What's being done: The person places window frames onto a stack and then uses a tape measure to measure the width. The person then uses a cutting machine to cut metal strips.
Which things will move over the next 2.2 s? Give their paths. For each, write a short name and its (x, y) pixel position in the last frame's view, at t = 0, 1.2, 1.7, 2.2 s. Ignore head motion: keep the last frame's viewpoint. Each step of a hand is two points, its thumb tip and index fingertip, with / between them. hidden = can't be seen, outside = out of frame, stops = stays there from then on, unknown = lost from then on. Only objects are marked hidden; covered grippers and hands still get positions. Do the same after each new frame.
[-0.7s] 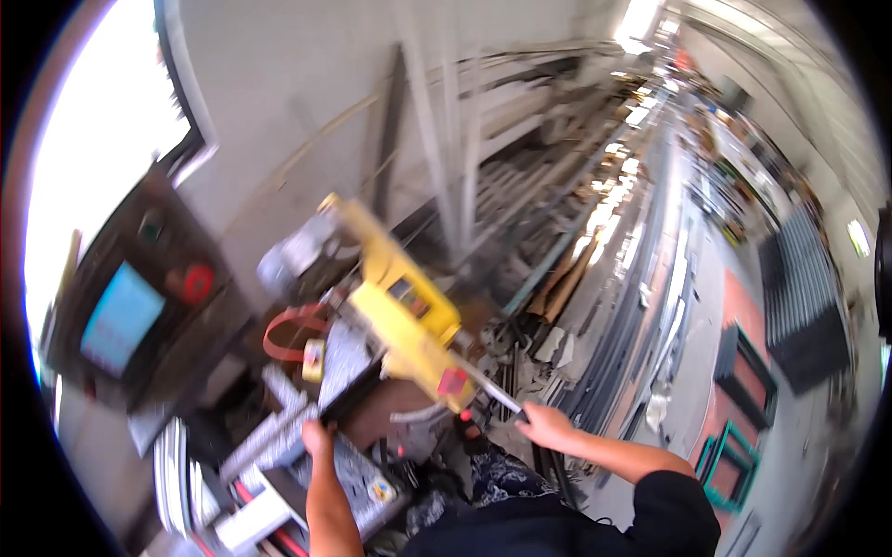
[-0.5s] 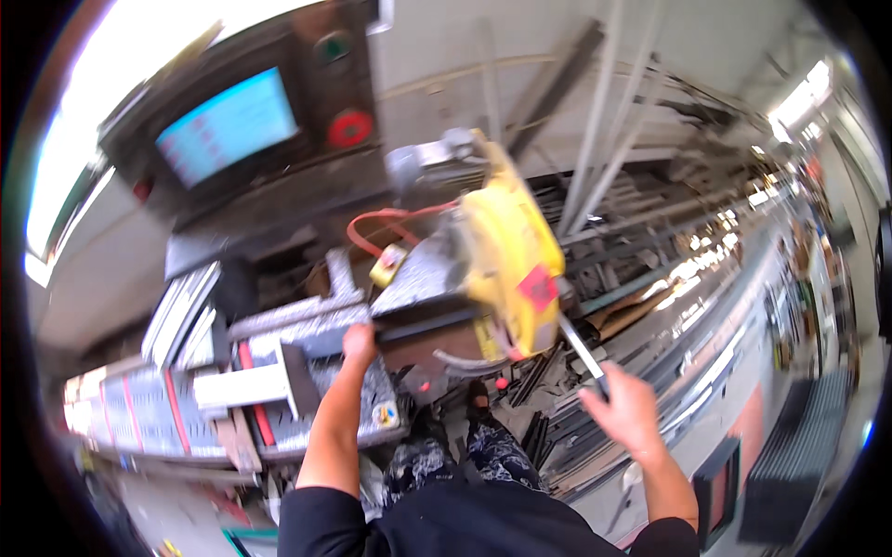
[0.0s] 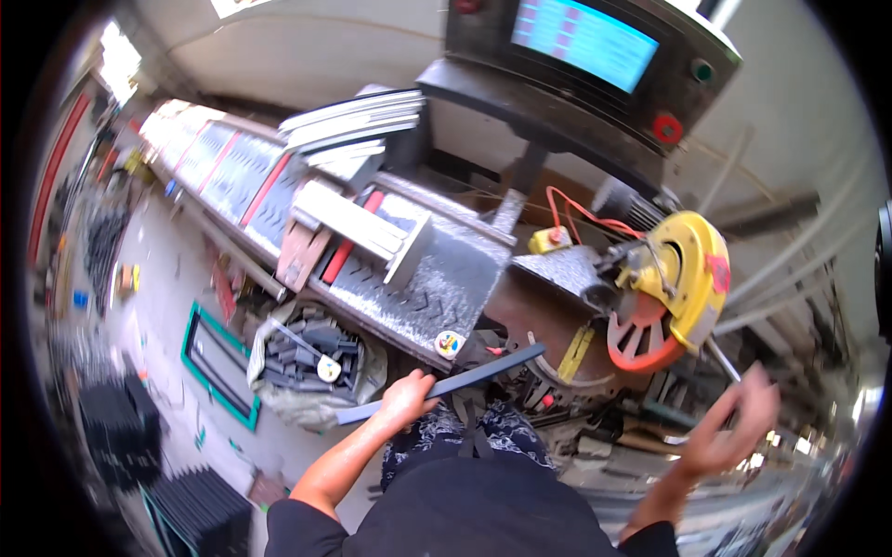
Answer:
dark gray metal strip: (446, 384) (289, 547) (195, 514) (185, 543)
dark gray metal strip: hidden (339, 404) (192, 506) (185, 514)
left hand: (436, 401)/(428, 388) outside (214, 522)/(215, 517) (185, 536)/(187, 531)
right hand: (720, 393)/(728, 383) (318, 391)/(323, 393) (233, 526)/(232, 516) (178, 487)/(174, 479)

